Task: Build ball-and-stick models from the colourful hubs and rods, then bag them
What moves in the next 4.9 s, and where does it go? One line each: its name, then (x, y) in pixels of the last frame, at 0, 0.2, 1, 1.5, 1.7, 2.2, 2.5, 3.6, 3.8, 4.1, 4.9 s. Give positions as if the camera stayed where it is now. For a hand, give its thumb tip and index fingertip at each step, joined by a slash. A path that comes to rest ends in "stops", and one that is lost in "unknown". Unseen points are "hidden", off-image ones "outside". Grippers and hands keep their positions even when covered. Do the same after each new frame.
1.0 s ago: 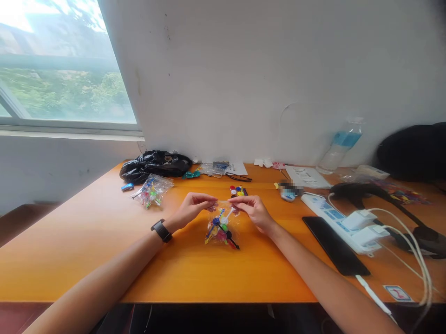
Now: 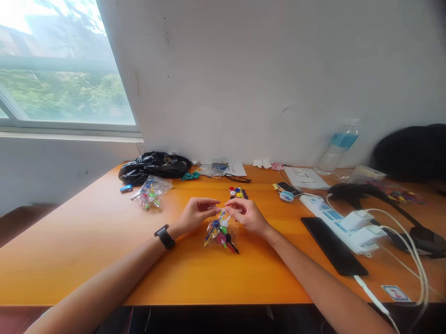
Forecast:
clear bag of colourful models: (220, 232) (219, 235) (213, 239) (179, 210) (159, 204) stops
blue hub: (238, 190) (238, 190) (238, 190) (238, 190) (238, 190) (238, 190) (238, 190) (233, 194) (222, 209) stops
blue rod: (245, 194) (245, 194) (245, 194) (245, 194) (245, 194) (245, 194) (247, 193) (250, 188) (240, 189) (227, 208) (214, 209)
left hand: (221, 211)/(220, 206) (222, 212)/(221, 213) (219, 217)/(219, 219) (184, 190)/(191, 187) (198, 200)/(197, 196) (207, 208)/(215, 198) (225, 213)/(235, 196) (235, 197)/(232, 196) (228, 213)/(225, 208) (228, 215)/(227, 210) (228, 211)/(226, 215)
right hand: (229, 207)/(227, 208) (223, 212)/(227, 218) (224, 215)/(228, 221) (234, 203)/(235, 207) (250, 194)/(246, 193) (247, 199)/(244, 199) (250, 198)/(247, 199) (254, 194)/(253, 196) (243, 194)/(242, 196) (226, 210)/(221, 210) (224, 214)/(221, 212)

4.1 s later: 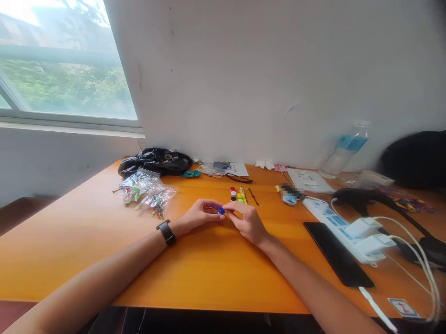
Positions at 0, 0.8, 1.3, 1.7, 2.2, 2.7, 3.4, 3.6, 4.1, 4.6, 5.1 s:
blue hub: (221, 211) (220, 212) (220, 215) (213, 209) (200, 200) stops
blue rod: (229, 210) (214, 210) (224, 216) (216, 207) (201, 201) stops
black hub: (233, 198) (233, 198) (233, 198) (233, 198) (233, 198) (219, 213) (220, 215) (220, 216) (220, 216) (217, 209) (209, 203)
black rod: (254, 196) (254, 196) (254, 196) (250, 194) (242, 194) (226, 207) (222, 214) (221, 216) (225, 212) (219, 209) (212, 203)
left hand: (228, 216)/(228, 211) (228, 213)/(226, 217) (228, 214)/(226, 214) (217, 206)/(215, 208) (223, 218)/(228, 220) (222, 218)/(226, 204) (223, 220)/(222, 217) (222, 219)/(221, 219) (223, 218)/(219, 218) (221, 212)/(219, 213) (212, 206)/(217, 199)
right hand: (226, 211)/(221, 211) (224, 216)/(221, 213) (253, 192)/(252, 194) (256, 198)/(255, 199) (248, 195)/(245, 197) (232, 204)/(231, 204) (225, 217)/(220, 220) (227, 218)/(223, 222) (246, 198)/(247, 199) (248, 200)/(249, 202) (255, 195)/(252, 196)

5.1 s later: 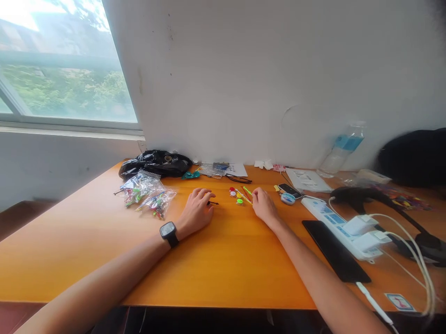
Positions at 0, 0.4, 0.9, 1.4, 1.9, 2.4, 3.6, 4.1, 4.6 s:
green hub: (240, 201) (240, 201) (240, 201) (239, 203) (223, 212) (223, 213) (223, 213) (222, 213) (218, 209)
green rod: (248, 192) (249, 185) (240, 195) (234, 199) (225, 210) (221, 213) (227, 213) (227, 211) (223, 207)
yellow rod: (245, 199) (245, 199) (245, 199) (245, 199) (245, 199) (245, 199) (241, 193) (241, 191) (236, 193)
left hand: (211, 206)/(217, 200) (225, 222)/(231, 215) (224, 223)/(229, 210) (224, 222)/(228, 211) (224, 214)/(226, 209) (223, 214)/(224, 215) (222, 217)/(220, 219) (222, 214)/(223, 215) (220, 209)/(219, 210)
right hand: (254, 195)/(251, 196) (250, 193)/(251, 196) (248, 199)/(243, 202) (246, 201)/(243, 208) (229, 212)/(228, 219) (228, 212)/(225, 219) (247, 198)/(245, 201) (243, 194)/(243, 193) (242, 195)/(237, 195)

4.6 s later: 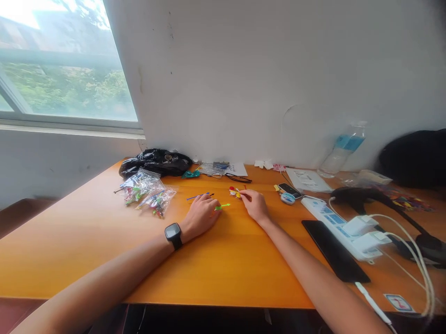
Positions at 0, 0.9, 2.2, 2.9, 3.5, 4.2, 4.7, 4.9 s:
green hub: (218, 208) hidden hidden hidden hidden (200, 192) stops
yellow hub: (238, 196) (225, 215) (214, 212) (208, 201) (207, 197) (205, 192) stops
yellow rod: (236, 192) (225, 214) (216, 216) (210, 202) (208, 199) (207, 191) stops
white hub: (233, 193) (233, 193) (233, 193) (233, 193) (232, 193) (222, 212) stops
white rod: hidden (242, 194) (242, 196) (235, 189) (228, 191) (223, 212) (227, 213) (228, 212)
left hand: (220, 209)/(219, 210) (219, 209)/(221, 205) (212, 215)/(222, 212) (210, 204)/(217, 203) (213, 207)/(217, 208) (222, 215)/(226, 215) stops
right hand: (242, 195)/(237, 194) (228, 216)/(227, 218) (246, 198)/(246, 201) (238, 190)/(235, 191) (234, 193)/(230, 193) (224, 214)/(223, 216) (224, 218)/(222, 217) (236, 200)/(233, 198)

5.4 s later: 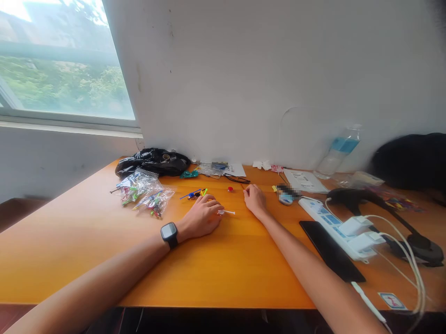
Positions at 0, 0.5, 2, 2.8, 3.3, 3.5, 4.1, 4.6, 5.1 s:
white hub: (221, 212) (221, 211) (217, 212) (214, 218) (214, 221) (214, 222) (215, 226) stops
white rod: (226, 212) (226, 212) (220, 212) (215, 222) (218, 227) stops
red hub: (230, 189) (230, 189) (225, 207) (221, 213) (222, 216) (222, 218) (223, 222) stops
red rod: (243, 189) (234, 186) (227, 208) (227, 214) (227, 218) stops
small clear plastic bag: hidden hidden hidden (209, 168) (209, 168) (209, 168) (215, 172) (213, 182) (208, 163)
left hand: (220, 216)/(225, 214) (219, 215)/(223, 216) (221, 216)/(226, 199) (224, 218)/(223, 198) (228, 224)/(226, 214) (230, 222)/(224, 214) (214, 188)/(211, 166) (208, 183)/(206, 181) (197, 148)/(196, 157)
right hand: (245, 190)/(245, 193) (231, 187)/(230, 188) (222, 212)/(224, 213) (222, 220)/(212, 207) (232, 191)/(224, 189) (224, 178)/(218, 177) (219, 172)/(216, 169) (222, 175)/(221, 171) (220, 170)/(231, 169)

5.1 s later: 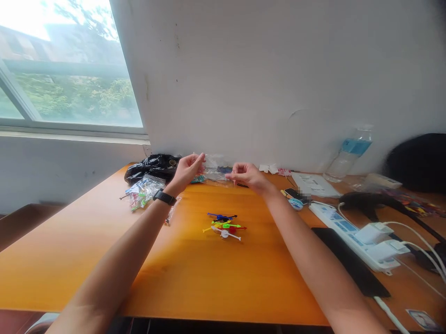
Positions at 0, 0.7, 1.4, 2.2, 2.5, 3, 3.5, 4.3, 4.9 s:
black rod: (226, 218) (226, 218) (226, 218) (226, 218) (226, 218) (234, 216) (241, 214) (238, 172) hidden
green hub: (226, 225) (226, 225) (226, 225) (226, 225) (226, 225) (231, 221) (237, 216) (242, 169) (234, 177)
green rod: (226, 225) (226, 225) (226, 225) (226, 225) (226, 225) (234, 224) (241, 222) (241, 171) (230, 181)
white hub: (224, 234) (224, 234) (224, 234) (224, 234) (224, 234) (220, 231) (231, 214) (241, 162) hidden
white rod: (228, 235) (228, 235) (228, 235) (228, 235) (228, 235) (226, 236) (233, 221) (228, 198) (224, 181)
red hub: (232, 230) (232, 230) (232, 230) (232, 230) (232, 230) (229, 230) (237, 223) (242, 163) (231, 173)
red rod: (237, 229) (237, 229) (237, 229) (237, 229) (237, 229) (234, 228) (240, 231) (242, 165) (227, 177)
small clear plastic bag: (215, 170) (217, 166) (214, 170) (220, 186) (214, 183) (196, 178) (199, 181) (226, 189) (225, 183)
left hand: (205, 155)/(203, 164) (200, 148)/(200, 160) (194, 146)/(197, 161) unknown
right hand: (228, 176)/(239, 175) (234, 159)/(230, 162) (232, 173)/(223, 169) (223, 209)/(214, 196) (223, 199)/(213, 184) (219, 237)/(212, 223) (229, 212)/(229, 208) (243, 158)/(247, 161) (240, 157)/(242, 161)

